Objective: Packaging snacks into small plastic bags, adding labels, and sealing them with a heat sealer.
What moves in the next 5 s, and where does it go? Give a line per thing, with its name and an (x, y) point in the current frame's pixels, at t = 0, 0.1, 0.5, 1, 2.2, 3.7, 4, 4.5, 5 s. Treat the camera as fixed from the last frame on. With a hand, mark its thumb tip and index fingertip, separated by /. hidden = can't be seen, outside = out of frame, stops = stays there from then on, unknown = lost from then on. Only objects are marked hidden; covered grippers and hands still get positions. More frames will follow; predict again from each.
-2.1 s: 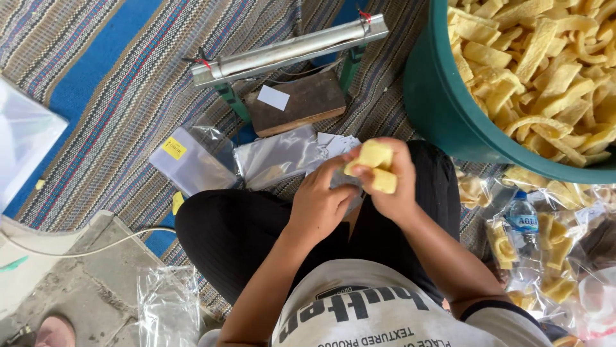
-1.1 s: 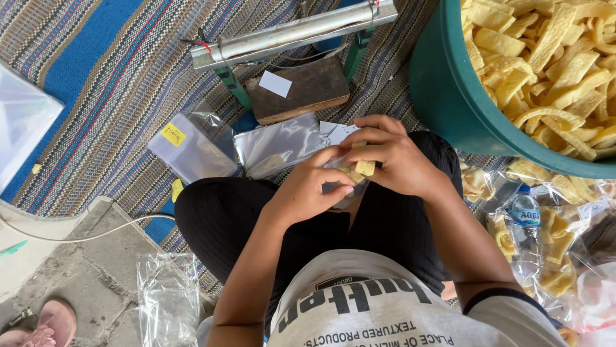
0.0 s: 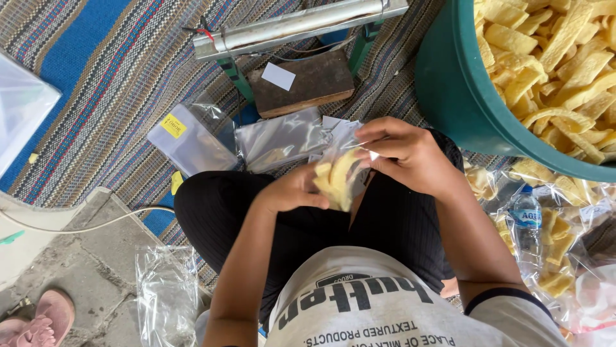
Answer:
bunch of yellow snack sticks: (337, 179) (341, 179) (334, 179) (305, 178) (332, 179) (327, 199) (343, 193) (346, 182) (340, 180)
small clear plastic bag: (341, 173) (344, 175) (343, 176) (296, 158) (338, 176) (339, 189) (346, 191) (347, 195) (343, 177)
small white paper label: hidden hidden hidden hidden (353, 163) hidden hidden (343, 181) (346, 164)
left hand: (329, 206)/(335, 153) (336, 196)/(342, 165) (338, 196)/(338, 152) (291, 195)/(298, 145) (334, 191)/(326, 153) (317, 193)/(327, 153) (330, 201)/(339, 155) (330, 216)/(328, 219) (318, 175)/(331, 168)
right hand: (359, 163)/(358, 162) (361, 163)/(358, 161) (353, 166)/(351, 163) (353, 153)/(356, 144) (365, 149)/(359, 158) (385, 192)/(385, 179) (351, 197)/(348, 190) (390, 206)/(382, 212) (377, 156)/(362, 158)

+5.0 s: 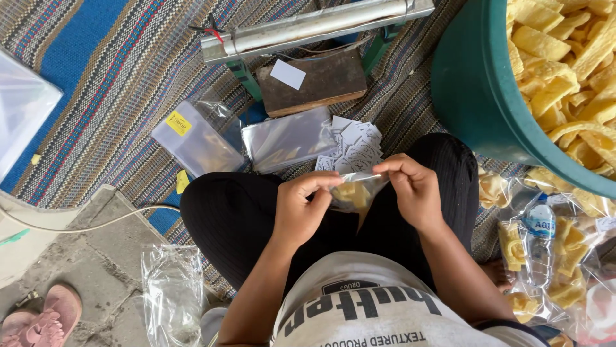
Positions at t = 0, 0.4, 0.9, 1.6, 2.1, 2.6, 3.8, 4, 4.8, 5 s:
bunch of yellow snack sticks: (351, 194) (343, 178) (339, 140) (351, 169) (354, 156) (327, 173) (355, 169) (351, 153) (354, 113) (352, 106)
small clear plastic bag: (354, 191) (349, 183) (344, 141) (353, 164) (358, 173) (342, 168) (359, 168) (358, 166) (350, 94) (350, 88)
small white paper label: (358, 177) (352, 166) (346, 124) (356, 156) (358, 160) (351, 155) (364, 159) (363, 155) (357, 85) (354, 78)
left hand: (329, 188)/(342, 182) (335, 174)/(337, 165) (331, 135)/(322, 109) (334, 167)/(330, 168) (347, 189)/(340, 190) (311, 166)/(320, 157) (334, 173)/(347, 169) (343, 164)/(346, 154) (315, 59)/(313, 61) (314, 52)/(312, 56)
right hand: (390, 169)/(375, 171) (369, 168)/(370, 162) (375, 127)/(382, 103) (391, 148)/(392, 146) (390, 183)/(390, 187) (396, 147)/(384, 148) (396, 152)/(380, 158) (375, 159)/(378, 146) (385, 41)/(383, 51) (385, 34)/(384, 46)

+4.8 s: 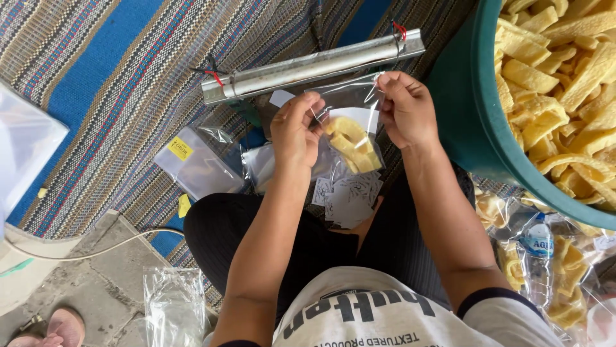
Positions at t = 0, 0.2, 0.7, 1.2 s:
bunch of yellow snack sticks: (352, 145) (351, 138) (350, 131) (351, 131)
small clear plastic bag: (348, 127) (348, 121) (347, 115) (349, 115)
small white paper label: (354, 119) (352, 111) (352, 105) (353, 105)
right hand: (381, 77)/(379, 86) (380, 71)/(380, 81) (382, 65)/(381, 72) (381, 65)/(380, 73)

